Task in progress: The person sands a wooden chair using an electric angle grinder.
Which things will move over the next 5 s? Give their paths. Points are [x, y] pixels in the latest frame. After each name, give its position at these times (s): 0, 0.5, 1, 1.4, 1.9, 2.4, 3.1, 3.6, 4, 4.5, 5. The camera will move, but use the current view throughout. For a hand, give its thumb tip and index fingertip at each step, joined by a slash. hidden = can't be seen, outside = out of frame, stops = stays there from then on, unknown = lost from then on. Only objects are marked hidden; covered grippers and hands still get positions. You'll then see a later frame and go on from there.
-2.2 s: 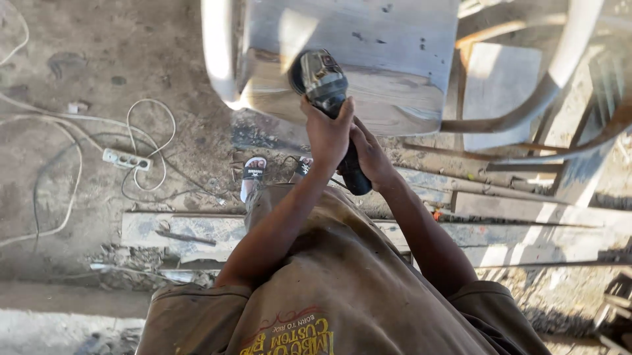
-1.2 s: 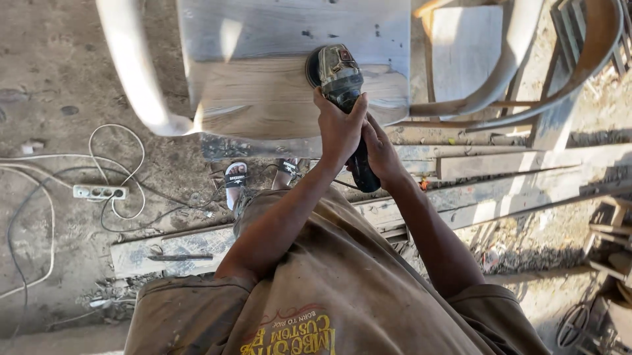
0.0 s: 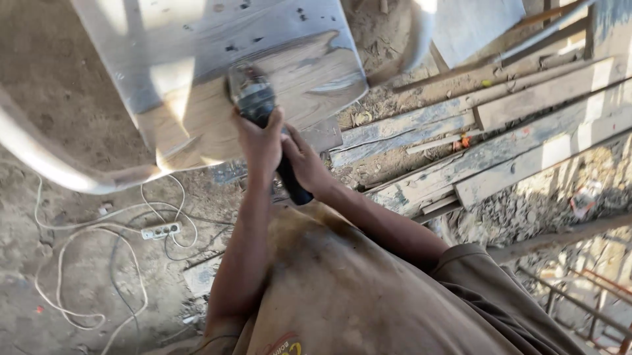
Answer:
black electric angle grinder: [265, 123] [350, 79] [355, 75] [368, 97] [357, 115] [233, 216] [295, 176] [208, 224] [337, 177] [381, 140] [215, 209]
left hand: [285, 107]/[243, 102] [370, 64]/[331, 53] [380, 63]/[349, 50] [392, 101]/[357, 72] [383, 123]/[352, 93] [258, 205]/[220, 189] [307, 168]/[285, 164] [218, 213]/[210, 213] [360, 180]/[333, 172] [404, 142]/[374, 135] [224, 201]/[219, 201]
right hand: [274, 139]/[270, 122] [362, 90]/[359, 80] [368, 92]/[368, 78] [375, 118]/[376, 103] [351, 152]/[361, 131] [255, 254]/[254, 216] [308, 206]/[312, 168] [245, 259]/[231, 210] [350, 215]/[355, 173] [383, 175]/[389, 146] [244, 238]/[239, 189]

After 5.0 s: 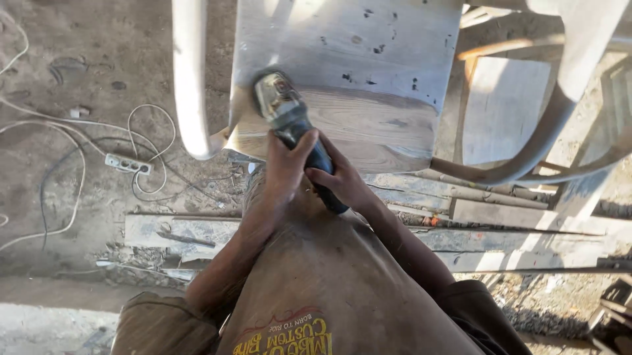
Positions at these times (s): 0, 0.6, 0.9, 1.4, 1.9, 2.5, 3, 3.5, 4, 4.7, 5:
black electric angle grinder: [296, 133] [343, 140] [407, 147] [465, 159] [306, 146] [341, 138] [439, 155] [464, 151] [293, 136] [443, 153] [492, 180]
left hand: [322, 127]/[302, 129] [365, 141]/[339, 137] [433, 153]/[402, 143] [506, 163]/[465, 149] [336, 147]/[317, 143] [361, 140]/[342, 135] [467, 160]/[444, 154] [497, 159]/[454, 135] [318, 123]/[291, 124] [466, 153]/[442, 144] [515, 183]/[486, 170]
right hand: [307, 171]/[317, 130] [342, 177]/[363, 142] [398, 182]/[421, 154] [455, 180]/[472, 163] [308, 186]/[321, 147] [327, 175]/[350, 136] [424, 180]/[450, 159] [448, 169]/[460, 158] [295, 174]/[307, 131] [430, 178]/[450, 157] [478, 197]/[495, 183]

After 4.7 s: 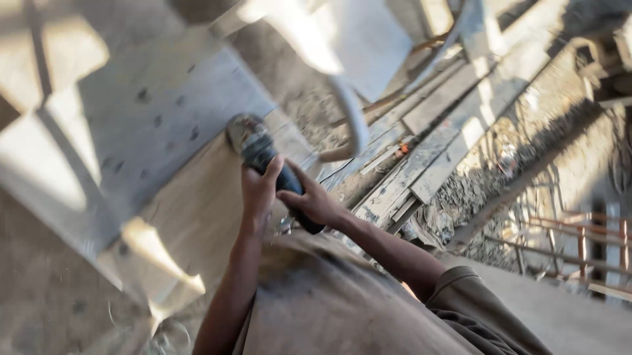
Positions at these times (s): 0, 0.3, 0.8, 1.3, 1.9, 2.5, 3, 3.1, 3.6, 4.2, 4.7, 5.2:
black electric angle grinder: [269, 166] [329, 143] [299, 150] [172, 261] [273, 175] [277, 167] [158, 266] [167, 263] [159, 254] [257, 185] [314, 134] [259, 157]
left hand: [280, 152]/[266, 156] [344, 133]/[323, 136] [309, 137]/[287, 144] [172, 243]/[161, 246] [287, 161]/[271, 165] [289, 160]/[268, 162] [158, 254]/[156, 254] [167, 250]/[164, 252] [163, 243]/[152, 237] [270, 177]/[253, 178] [327, 128]/[307, 126] [277, 140]/[253, 144]
right hand: [273, 195]/[280, 159] [329, 167]/[338, 140] [309, 175]/[308, 148] [189, 296]/[177, 244] [280, 202]/[286, 163] [285, 194]/[288, 165] [188, 282]/[180, 239] [190, 283]/[186, 238] [184, 282]/[183, 230] [266, 217]/[275, 175] [313, 160]/[321, 136] [265, 183]/[272, 154]

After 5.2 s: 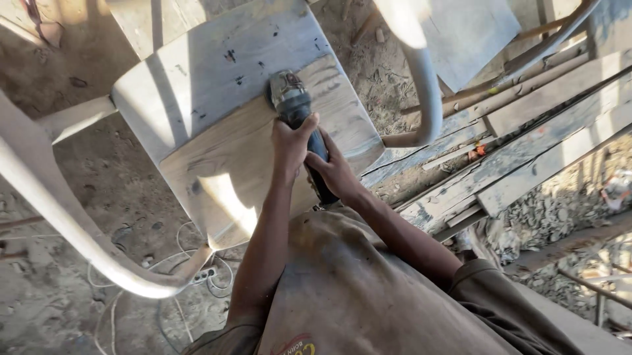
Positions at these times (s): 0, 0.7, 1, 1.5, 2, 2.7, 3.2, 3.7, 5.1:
black electric angle grinder: [301, 128] [325, 108] [326, 120] [335, 144] [303, 116] [212, 177] [217, 183] [304, 131] [171, 236]
left hand: [319, 113]/[299, 116] [358, 94]/[318, 93] [353, 107]/[315, 105] [359, 142]/[339, 129] [325, 107]/[290, 83] [232, 168]/[210, 168] [242, 167]/[196, 163] [322, 134]/[290, 104] [179, 212]/[146, 223]
right hand: [302, 153]/[316, 128] [313, 134]/[329, 116] [316, 144]/[330, 127] [318, 175]/[340, 152] [373, 149]/[379, 121] [377, 88]/[382, 81] [365, 83]/[371, 78] [367, 76]/[375, 68] [339, 101]/[345, 92]

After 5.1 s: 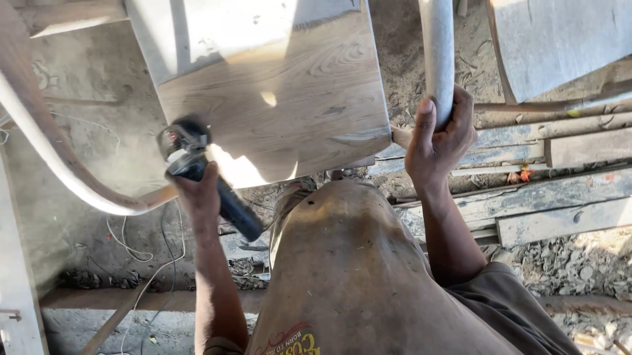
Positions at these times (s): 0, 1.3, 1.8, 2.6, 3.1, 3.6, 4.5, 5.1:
black electric angle grinder: [204, 176] [200, 165] [251, 148] [370, 120] [304, 139] [197, 163] [315, 117] [389, 108]
left hand: [218, 155]/[186, 156] [193, 152]/[167, 155] [245, 136]/[218, 128] [386, 109]/[346, 83] [316, 134]/[274, 114] [196, 147]/[167, 153] [322, 102]/[284, 86] [406, 97]/[364, 66]
right hand: [428, 100]/[436, 89] [225, 182]/[232, 157] [271, 171]/[275, 145] [375, 150]/[378, 130] [317, 166]/[319, 153] [221, 181]/[229, 154] [329, 139]/[331, 120] [397, 131]/[392, 125]

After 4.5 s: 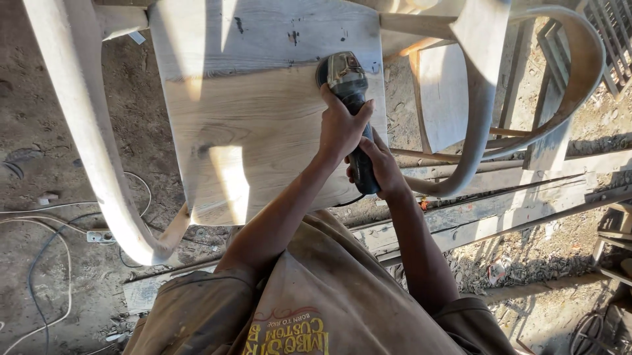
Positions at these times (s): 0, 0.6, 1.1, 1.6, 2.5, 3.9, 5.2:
black electric angle grinder: [352, 114] [404, 121] [280, 119] [238, 118] [375, 109] [238, 110] [374, 119]
left hand: [375, 100]/[325, 83] [428, 112]/[388, 85] [301, 100]/[246, 95] [247, 94]/[194, 97] [399, 98]/[350, 79] [248, 91]/[194, 92] [394, 111]/[353, 84]
right hand: [361, 135]/[355, 122] [407, 139]/[396, 136] [299, 139]/[296, 121] [261, 137]/[259, 119] [385, 133]/[378, 122] [259, 131]/[258, 112] [378, 140]/[365, 142]

